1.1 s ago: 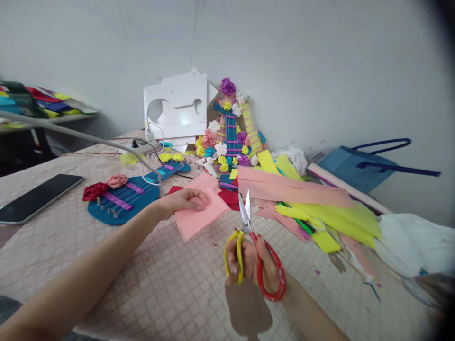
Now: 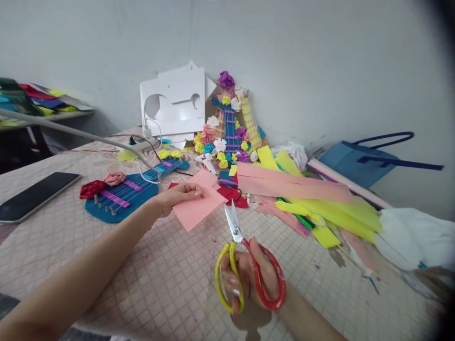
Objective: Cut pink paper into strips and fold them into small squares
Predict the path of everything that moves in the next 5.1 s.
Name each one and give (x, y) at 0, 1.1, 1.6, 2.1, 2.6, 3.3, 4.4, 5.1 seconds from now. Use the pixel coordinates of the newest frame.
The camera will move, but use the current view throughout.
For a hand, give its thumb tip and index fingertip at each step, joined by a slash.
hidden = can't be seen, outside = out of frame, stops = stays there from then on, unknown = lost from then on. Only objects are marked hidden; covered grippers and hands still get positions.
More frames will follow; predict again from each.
scissors with red and yellow handles: (241, 252) (242, 261) (243, 263) stops
stack of pink paper squares: (198, 206) (196, 217) (196, 217) (196, 217) (195, 218) (196, 222) (200, 224) (201, 227)
left hand: (202, 196)/(201, 197) (196, 218)/(202, 214) (195, 219)/(203, 215) (195, 219)/(204, 214) (195, 220)/(204, 216) (197, 224)/(207, 220) (199, 229)/(209, 227) (201, 231)/(211, 229)
right hand: (255, 236)/(225, 268) (252, 242)/(227, 284) (255, 244)/(233, 289) (255, 245)/(242, 290) (260, 247)/(241, 294) (257, 246)/(241, 291) (254, 246)/(240, 288) (256, 247)/(238, 293)

